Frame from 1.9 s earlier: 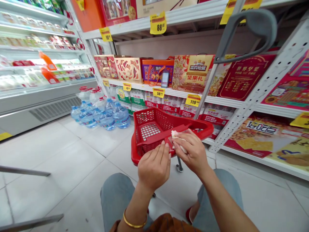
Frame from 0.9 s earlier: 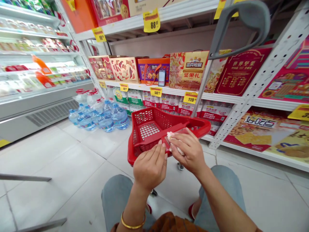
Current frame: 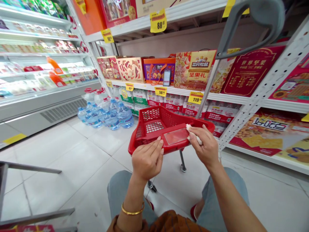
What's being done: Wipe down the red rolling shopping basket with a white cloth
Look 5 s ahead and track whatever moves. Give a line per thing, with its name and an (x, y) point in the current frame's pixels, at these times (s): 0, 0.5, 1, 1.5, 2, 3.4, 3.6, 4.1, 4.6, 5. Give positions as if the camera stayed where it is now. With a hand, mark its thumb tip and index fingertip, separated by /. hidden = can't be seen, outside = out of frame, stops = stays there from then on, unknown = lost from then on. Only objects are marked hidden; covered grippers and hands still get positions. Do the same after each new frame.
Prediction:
red rolling shopping basket: (164, 131) (165, 129) (165, 129) (167, 128) (171, 128) (172, 129) (173, 129) (173, 129) (172, 130) (170, 131)
white cloth: (192, 131) (173, 140) (191, 136) (190, 138) (191, 142) (200, 141) (205, 140) (189, 143) (204, 142) (199, 149)
left hand: (161, 150)/(164, 142) (158, 152)/(162, 144) (155, 152)/(160, 143) (162, 145)/(163, 135) (179, 147)/(180, 138) (174, 146)/(178, 137) (174, 145)/(178, 137) (170, 147)/(174, 139) (165, 147)/(171, 139) (156, 148)/(163, 141)
right hand: (191, 136)/(188, 131) (172, 153)/(169, 149) (190, 144)/(188, 137) (186, 144)/(186, 135) (189, 152)/(187, 144) (200, 148)/(197, 143) (204, 147)/(202, 141) (189, 153)/(185, 147) (207, 146)/(201, 141) (200, 154)/(195, 148)

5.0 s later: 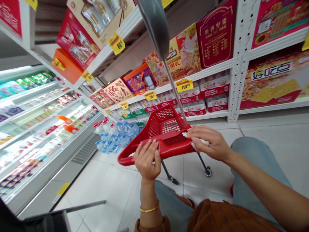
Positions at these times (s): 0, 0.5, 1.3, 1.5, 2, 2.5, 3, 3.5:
white cloth: (190, 137) (186, 151) (185, 139) (181, 146) (180, 140) (178, 146) (181, 139) (178, 145)
left hand: (156, 152)/(159, 144) (179, 151)/(181, 144) (177, 154)/(181, 147) (176, 154)/(180, 149) (174, 154)/(179, 150) (173, 155)/(178, 154) (173, 155)/(178, 153) (168, 156)/(174, 156)
right hand: (193, 140)/(186, 138) (188, 153)/(182, 149) (191, 140)/(184, 136) (188, 150)/(181, 146) (190, 149)/(181, 142) (188, 157)/(179, 150) (189, 146)/(182, 140) (187, 159)/(181, 149)

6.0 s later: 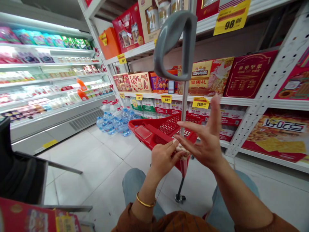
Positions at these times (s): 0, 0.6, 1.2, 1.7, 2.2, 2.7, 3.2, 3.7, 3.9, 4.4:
red rolling shopping basket: (167, 133) (180, 134) (187, 129) (189, 128) (195, 130) (194, 132) (190, 130) (194, 130) stops
white cloth: (182, 148) (195, 135) (185, 104) (182, 122) (189, 110) (183, 124) (182, 142) (185, 151) (182, 153) (190, 146)
left hand: (183, 151)/(180, 144) (176, 131)/(184, 121) (170, 91)/(194, 87) (174, 97)/(191, 92) (174, 101)/(196, 95) (175, 105)/(191, 95) (178, 139)/(189, 126) (185, 155)/(197, 139) (183, 155)/(197, 141) (185, 163)/(195, 139)
right hand: (179, 137)/(176, 126) (195, 140)/(200, 128) (181, 110)/(188, 91) (179, 129)/(187, 114) (195, 103)/(185, 98) (180, 124)/(175, 115) (182, 144)/(181, 132) (179, 151)/(189, 139) (178, 153)/(186, 142) (186, 152)/(192, 141)

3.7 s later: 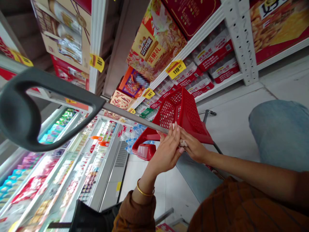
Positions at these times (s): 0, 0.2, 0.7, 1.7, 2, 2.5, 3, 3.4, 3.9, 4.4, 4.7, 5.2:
white cloth: (182, 143) (185, 144) (188, 131) (172, 134) (180, 132) (187, 129) (187, 133) (186, 134) (187, 134) (187, 132) (186, 132) (192, 137)
left hand: (184, 149)/(181, 127) (182, 149)/(183, 129) (189, 157)/(179, 128) (168, 145)/(170, 135) (175, 142)/(175, 132) (180, 134)/(179, 127) (179, 135)/(179, 129) (179, 137)/(180, 130) (178, 138)/(180, 132) (181, 138)/(181, 131) stops
right hand: (180, 145)/(177, 130) (183, 145)/(179, 132) (190, 137)/(185, 125) (173, 132)/(163, 134) (183, 134)/(173, 128) (187, 133)/(185, 124) (187, 140)/(184, 130) (186, 140)/(185, 129) (188, 142)/(184, 133) (187, 140)/(187, 129) (186, 140)/(185, 130) (194, 144)/(191, 135)

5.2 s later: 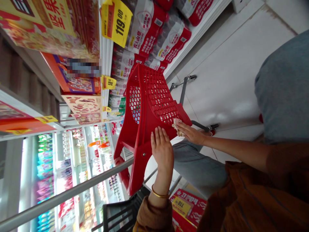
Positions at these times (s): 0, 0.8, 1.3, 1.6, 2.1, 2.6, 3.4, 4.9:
white cloth: (178, 127) (179, 121) (179, 120) (180, 123) (183, 126) (179, 111) (179, 114) (174, 115)
left hand: (166, 139)/(163, 128) (171, 132)/(170, 122) (171, 133)/(170, 123) (171, 136)/(170, 126) (177, 126)/(175, 116) (177, 125)/(175, 116) (177, 128)/(175, 119) (170, 128)/(167, 119)
right hand: (183, 133)/(177, 126) (183, 128)/(178, 119) (183, 126)/(177, 117) (183, 129)/(176, 122) (186, 131)/(182, 124) (180, 114)/(176, 106) (181, 118)/(175, 110) (177, 118)/(171, 114)

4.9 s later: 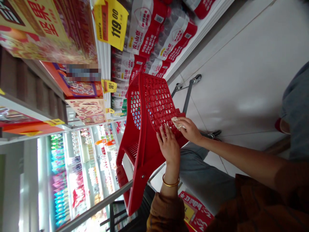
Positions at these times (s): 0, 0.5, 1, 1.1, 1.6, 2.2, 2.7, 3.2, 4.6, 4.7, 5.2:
white cloth: (177, 123) (178, 129) (169, 121) (170, 122) (175, 133) (168, 129) (163, 124) (166, 136) (152, 130) (153, 133) (163, 119)
left hand: (173, 137)/(170, 127) (170, 138)/(169, 127) (167, 139)/(165, 128) (167, 140)/(165, 128) (165, 141)/(163, 129) (165, 140)/(163, 129) (162, 143)/(159, 132) (161, 145)/(158, 133) (154, 151)/(152, 139) (154, 151)/(153, 138) (158, 132)/(154, 122)
right hand: (180, 126)/(173, 121) (180, 134)/(173, 130) (172, 125)/(164, 117) (172, 127)/(164, 119) (179, 136)/(170, 134) (172, 136)/(162, 129) (168, 129)/(158, 122) (171, 140)/(161, 137) (154, 136)/(144, 130) (157, 141)/(146, 135) (167, 120)/(160, 117)

